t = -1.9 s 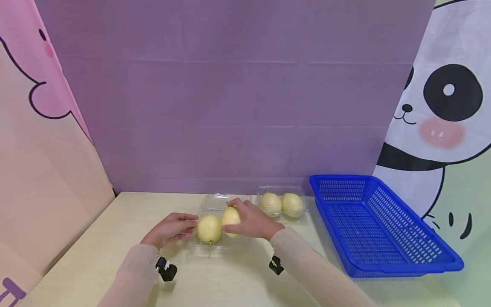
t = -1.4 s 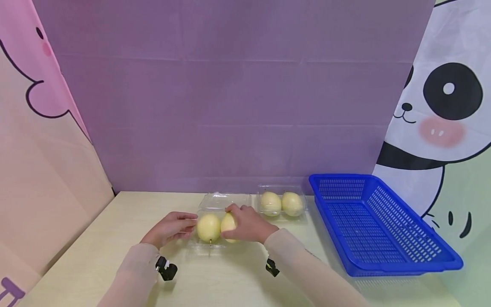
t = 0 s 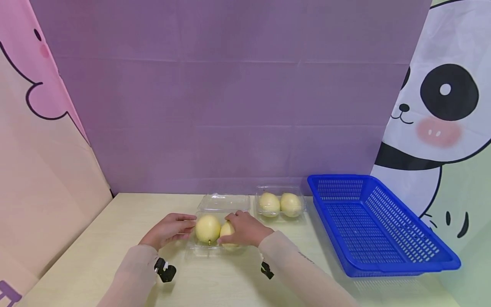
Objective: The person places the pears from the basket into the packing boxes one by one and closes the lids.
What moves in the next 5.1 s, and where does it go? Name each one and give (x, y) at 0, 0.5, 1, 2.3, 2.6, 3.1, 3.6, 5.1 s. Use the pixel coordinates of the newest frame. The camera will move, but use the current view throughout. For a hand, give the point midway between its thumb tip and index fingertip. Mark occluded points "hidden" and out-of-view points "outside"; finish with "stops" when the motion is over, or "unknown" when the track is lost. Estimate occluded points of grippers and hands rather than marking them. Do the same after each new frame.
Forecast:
left hand: (191, 220) (191, 220) (191, 220) (191, 219) (191, 216) (192, 213) (195, 210) (194, 205)
right hand: (216, 229) (226, 218) (239, 215) (240, 225) stops

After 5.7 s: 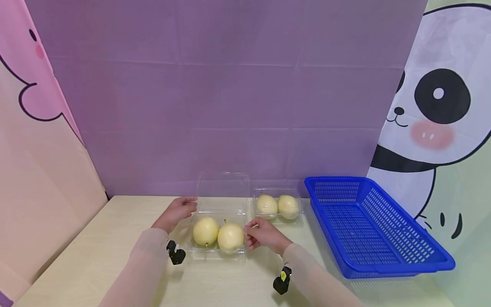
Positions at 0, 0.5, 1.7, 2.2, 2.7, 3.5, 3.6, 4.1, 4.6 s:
left hand: (191, 201) (191, 196) (187, 195) (186, 198) (186, 200) (185, 211) (187, 210) (188, 209) (189, 215)

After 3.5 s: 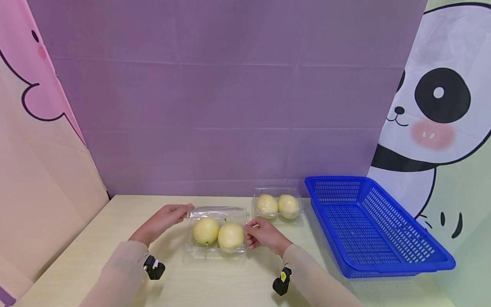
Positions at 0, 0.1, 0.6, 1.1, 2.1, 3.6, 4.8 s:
left hand: (186, 211) (188, 209) (189, 209) (190, 214) (191, 219) (191, 220) (187, 220)
right hand: (239, 226) (239, 226) (239, 227) (240, 226) (240, 225) (238, 244) (236, 246)

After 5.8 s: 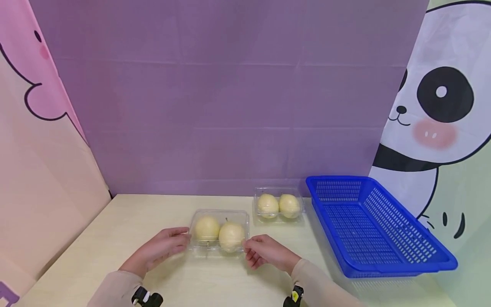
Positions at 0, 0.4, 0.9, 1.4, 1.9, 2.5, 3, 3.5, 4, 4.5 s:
left hand: (184, 232) (184, 236) (184, 237) (184, 237) (184, 238) (184, 238) (185, 238) (183, 232) (191, 229) (196, 230)

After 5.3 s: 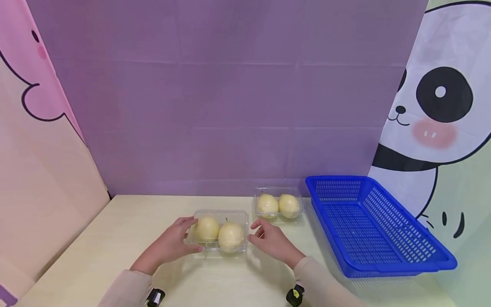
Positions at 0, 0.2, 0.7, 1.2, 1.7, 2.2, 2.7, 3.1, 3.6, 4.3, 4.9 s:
pale yellow pear: (231, 237) (231, 237) (231, 237) (231, 237) (231, 236) (231, 231) (232, 224) (232, 220) (232, 214) (232, 209) (232, 208)
pale yellow pear: (207, 230) (207, 230) (207, 230) (207, 230) (207, 229) (208, 224) (211, 217) (212, 214) (212, 207) (213, 203) (213, 202)
clear plastic clamshell box: (219, 233) (220, 233) (220, 233) (219, 233) (219, 232) (221, 227) (222, 219) (222, 217) (223, 211) (224, 206) (223, 206)
left hand: (195, 232) (196, 232) (196, 232) (196, 231) (195, 229) (197, 223) (199, 215) (199, 213) (201, 208) (201, 202) (201, 201)
right hand: (242, 231) (237, 227) (225, 235) (224, 236) (224, 234) (224, 227) (225, 220) (225, 216) (225, 210) (227, 205) (227, 204)

